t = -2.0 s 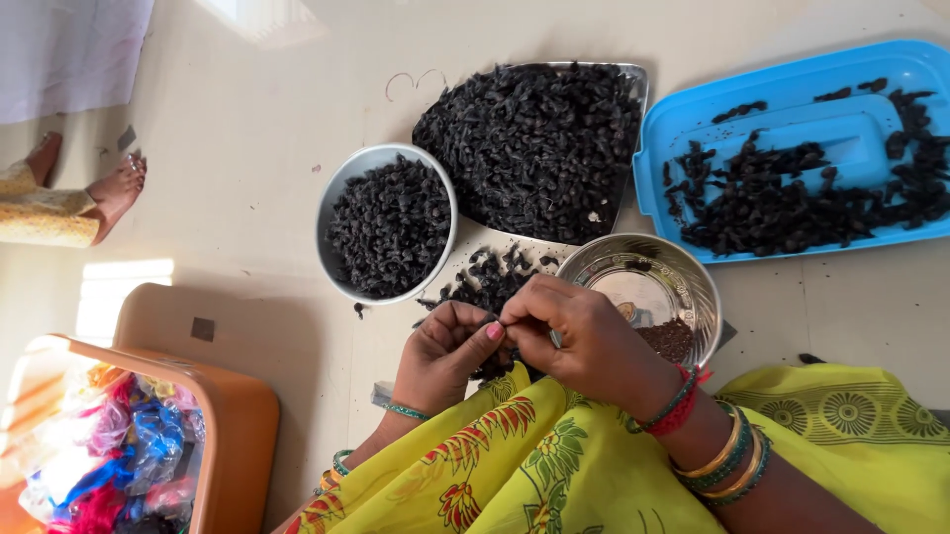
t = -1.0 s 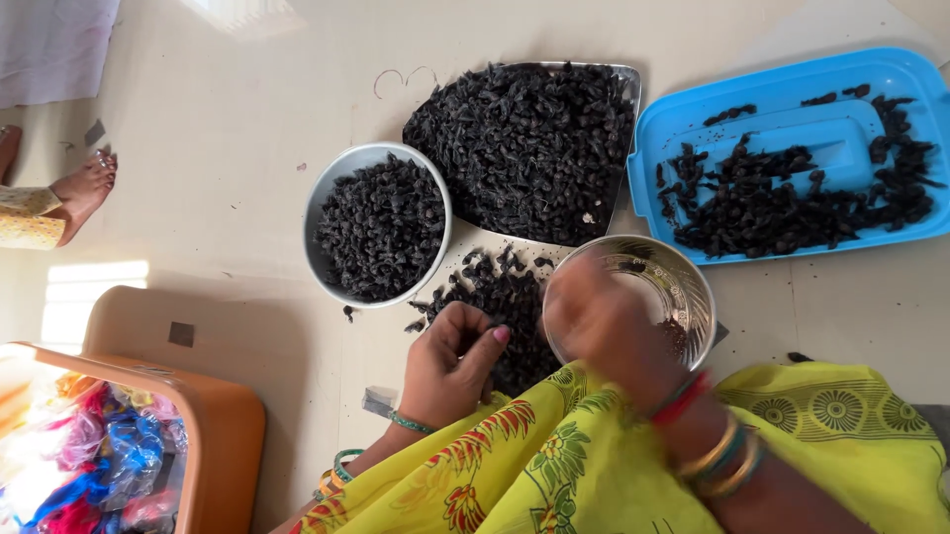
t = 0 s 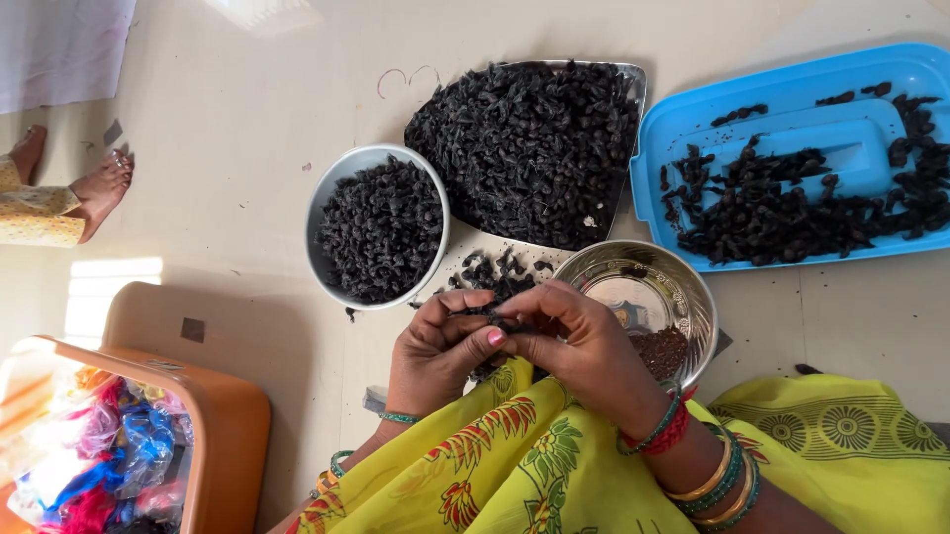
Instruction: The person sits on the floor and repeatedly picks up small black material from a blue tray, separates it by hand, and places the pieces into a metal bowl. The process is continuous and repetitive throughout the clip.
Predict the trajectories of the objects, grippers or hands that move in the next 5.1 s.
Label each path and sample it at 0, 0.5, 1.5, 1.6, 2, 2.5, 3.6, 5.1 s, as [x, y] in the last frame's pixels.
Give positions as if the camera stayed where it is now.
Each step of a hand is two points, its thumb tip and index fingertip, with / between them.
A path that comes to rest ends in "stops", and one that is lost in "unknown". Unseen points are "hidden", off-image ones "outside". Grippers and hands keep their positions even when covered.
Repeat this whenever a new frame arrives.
small black fibrous piece: [506, 322] [507, 324] [494, 341] [493, 351] hidden hidden hidden hidden
small black fibrous piece: hidden hidden hidden hidden hidden [488, 315] [501, 329] [500, 327]
left hand: [495, 332]/[486, 299] [497, 335]/[491, 306] [485, 335]/[447, 313] [482, 335]/[441, 315] [453, 324]/[415, 309] [482, 327]/[485, 317] [497, 346]/[493, 332] [493, 335]/[493, 329]
right hand: [507, 343]/[500, 317] [515, 339]/[510, 324] [504, 358]/[510, 344] [505, 370]/[511, 359] [567, 348]/[573, 343] [597, 271]/[588, 255] [512, 345]/[520, 345] [509, 340]/[504, 325]

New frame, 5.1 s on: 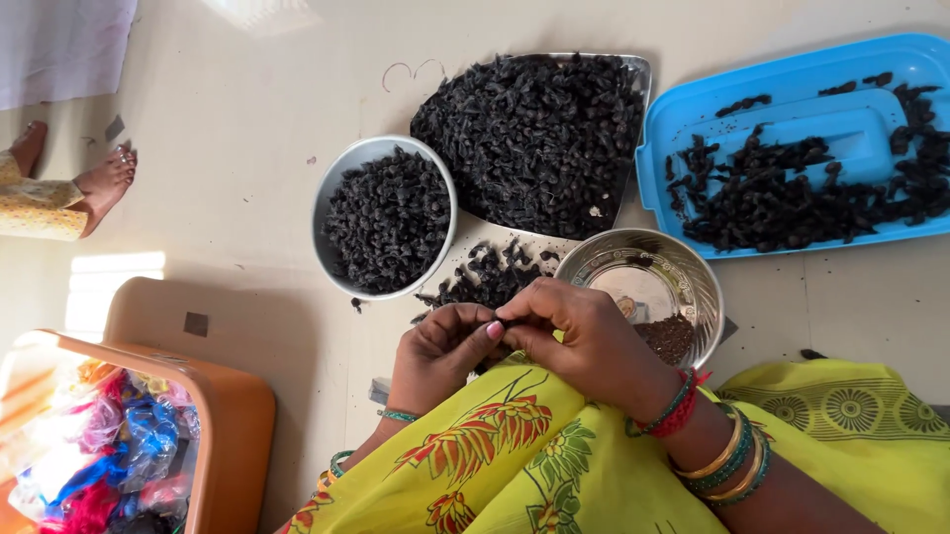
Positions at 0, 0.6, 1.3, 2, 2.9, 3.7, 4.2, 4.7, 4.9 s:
handful of small black fibrous pieces: [488, 353] [433, 345] [482, 337] [501, 366] hidden [492, 340] [494, 331] [502, 351] [500, 348]
left hand: [495, 330]/[496, 324] [435, 314]/[442, 306] [487, 319]/[485, 273] [505, 348]/[500, 332] [458, 285]/[448, 262] [503, 312]/[468, 239] [516, 325]/[509, 303] [507, 315]/[503, 322] [505, 317]/[510, 325]
right hand: [513, 336]/[508, 320] [638, 274]/[637, 269] [539, 298]/[509, 279] [538, 369]/[537, 353] [683, 232]/[688, 221] [526, 311]/[491, 294] [525, 309]/[523, 302] [536, 316]/[532, 314] [543, 310]/[532, 316]

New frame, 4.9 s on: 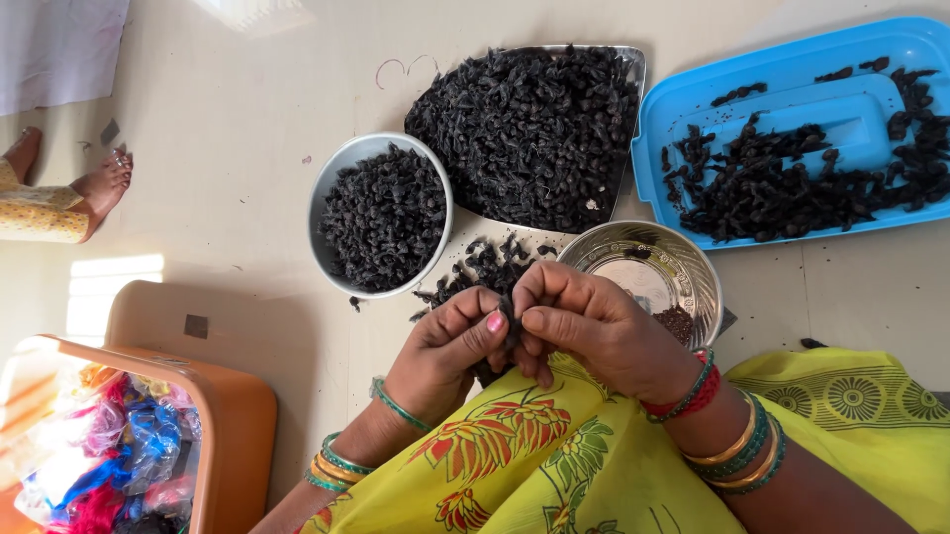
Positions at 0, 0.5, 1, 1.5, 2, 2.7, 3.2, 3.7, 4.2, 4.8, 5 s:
handful of small black fibrous pieces: [494, 353] [488, 356] [483, 350] [487, 357] [487, 355] [487, 351] [488, 328] [474, 337] [484, 348] [464, 324] [479, 325]
small black fibrous piece: [509, 317] [590, 285] hidden hidden hidden hidden hidden hidden hidden hidden hidden
small black fibrous piece: hidden hidden hidden hidden hidden hidden [510, 322] [505, 332] [525, 359] hidden hidden
left hand: [498, 322]/[504, 330] [489, 333]/[497, 335] [489, 315]/[499, 300] [494, 324]/[495, 326] [505, 322]/[500, 328] [490, 313]/[480, 279] [513, 340]/[504, 310] [509, 341]/[496, 321] [509, 347]/[501, 339] [471, 323]/[485, 303] [488, 317]/[499, 288]
right hand: [535, 314]/[524, 320] [584, 277]/[569, 290] [649, 200]/[660, 167] [512, 333]/[507, 311] [559, 292]/[552, 279] [543, 310]/[519, 280] [519, 336]/[527, 320] [527, 340]/[520, 325] [546, 368]/[561, 365] [736, 164]/[747, 174] [728, 168]/[757, 143]

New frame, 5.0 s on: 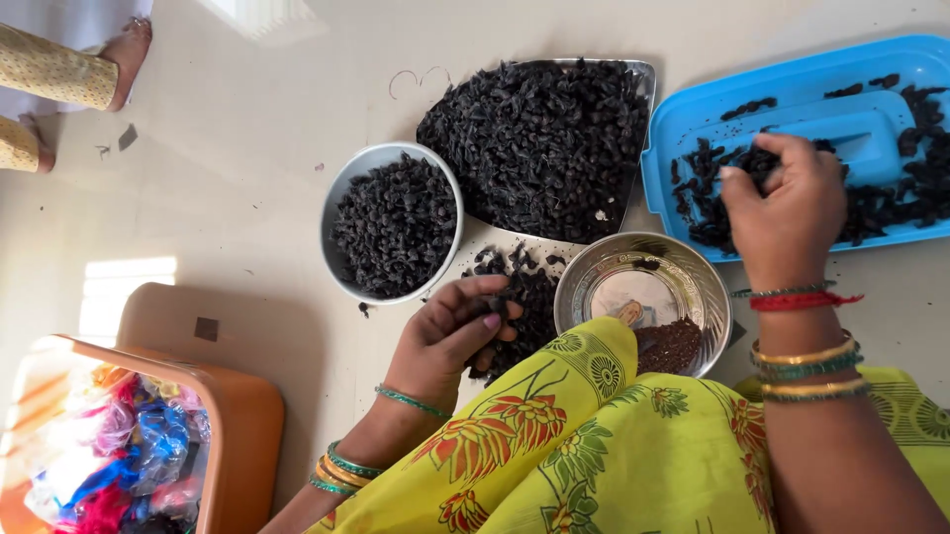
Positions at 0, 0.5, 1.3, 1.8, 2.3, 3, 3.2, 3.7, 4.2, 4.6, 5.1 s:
handful of small black fibrous pieces: [482, 326] [476, 341] [499, 328] [503, 336] [497, 342] [484, 351] [487, 350] [500, 346] [491, 343] [497, 356] [491, 344]
small black fibrous piece: hidden hidden hidden hidden hidden [487, 319] [490, 314] [509, 317] hidden hidden hidden
left hand: [492, 318]/[503, 290] [506, 343]/[503, 327] [541, 336]/[534, 323] [542, 339]/[532, 330] [543, 346]/[534, 338] [491, 331]/[489, 326] [494, 324]/[492, 318] [494, 317]/[491, 316] [490, 317]/[495, 308] [494, 318]/[492, 299] [523, 343]/[511, 328]
right hand: [732, 174]/[761, 150] [516, 347]/[499, 327] [571, 327]/[565, 317] [594, 301]/[597, 290] [597, 302]/[599, 292] [783, 162]/[804, 154] [768, 168]/[801, 146] [533, 320]/[527, 314] [601, 255]/[599, 229] [508, 341]/[508, 312] [533, 338]/[546, 334]

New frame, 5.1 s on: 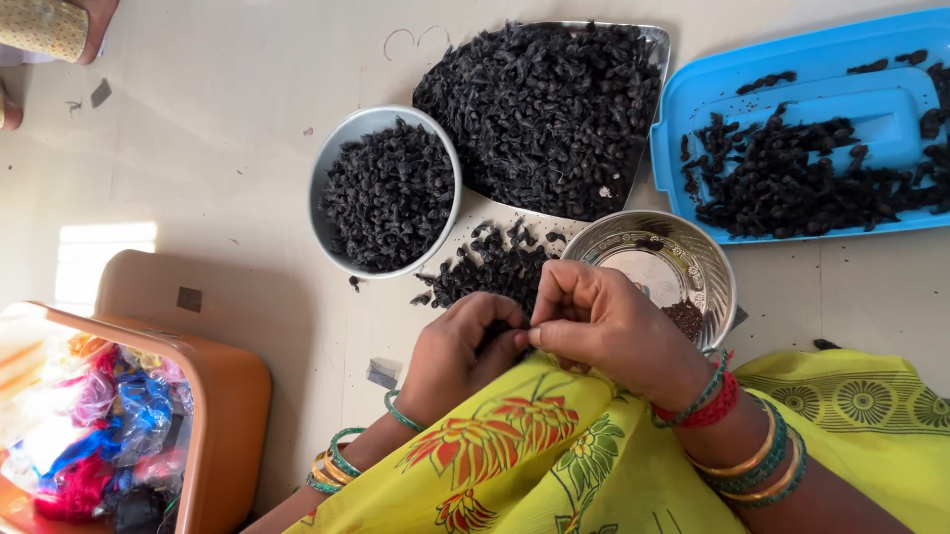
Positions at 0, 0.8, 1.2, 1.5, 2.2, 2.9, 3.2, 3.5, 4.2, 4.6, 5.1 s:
handful of small black fibrous pieces: [490, 335] [470, 328] [491, 353] [491, 354] [493, 352] [473, 327] [469, 319] [473, 327] [474, 339] [464, 341] [479, 318]
left hand: [522, 335]/[510, 320] [496, 324]/[501, 314] [497, 324]/[491, 318] [496, 326]/[483, 318] [515, 351]/[513, 341] [481, 322]/[494, 299] [488, 318]/[471, 266] [496, 330]/[458, 274] [483, 328]/[473, 318] [460, 315]/[449, 296] [484, 316]/[451, 260]
right hand: [534, 332]/[547, 328] [693, 206]/[699, 174] [519, 332]/[514, 316] [520, 336]/[493, 311] [540, 346]/[537, 345] [726, 191]/[725, 169] [551, 280]/[527, 260] [515, 328]/[500, 316] [534, 343]/[539, 341] [742, 169]/[746, 164] [529, 293]/[503, 269]

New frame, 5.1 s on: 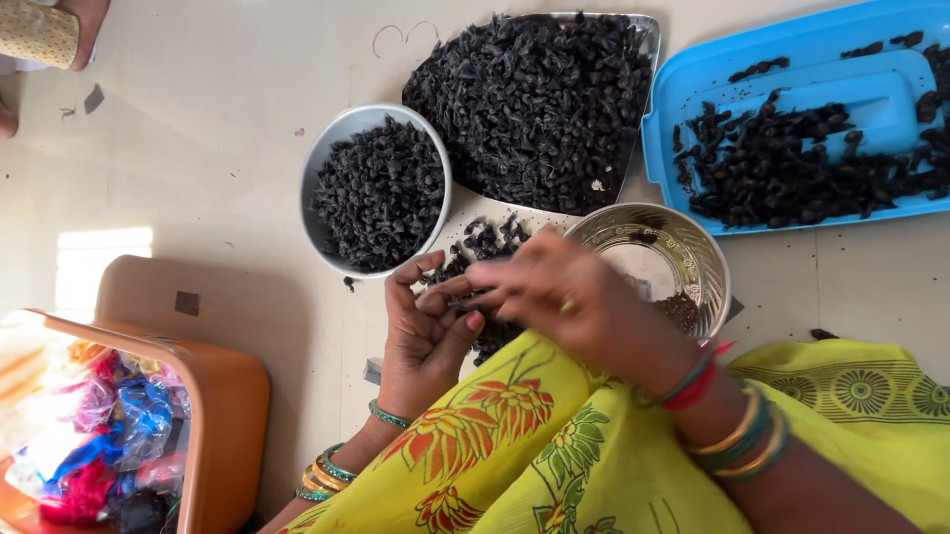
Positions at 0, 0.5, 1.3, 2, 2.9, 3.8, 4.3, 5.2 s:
handful of small black fibrous pieces: [469, 319] [471, 337] [437, 367] [472, 343] [467, 296] [482, 318] [469, 321] [472, 333]
small black fibrous piece: [463, 304] [482, 325] [689, 160] hidden hidden hidden hidden hidden
small black fibrous piece: hidden hidden hidden hidden hidden [495, 306] [492, 317] [501, 334]
left hand: [475, 317]/[440, 261] [489, 336]/[492, 320] [423, 297]/[444, 304] [478, 323]/[478, 288] [431, 279]/[469, 256] [502, 329]/[495, 304] [496, 328]/[488, 311] [491, 329]/[480, 315]
right hand: [516, 293]/[489, 270] [496, 337]/[496, 319] [685, 176]/[690, 166] [494, 338]/[481, 318] [503, 302]/[496, 283] [510, 294]/[505, 297] [500, 325]/[504, 316] [515, 331]/[519, 319]

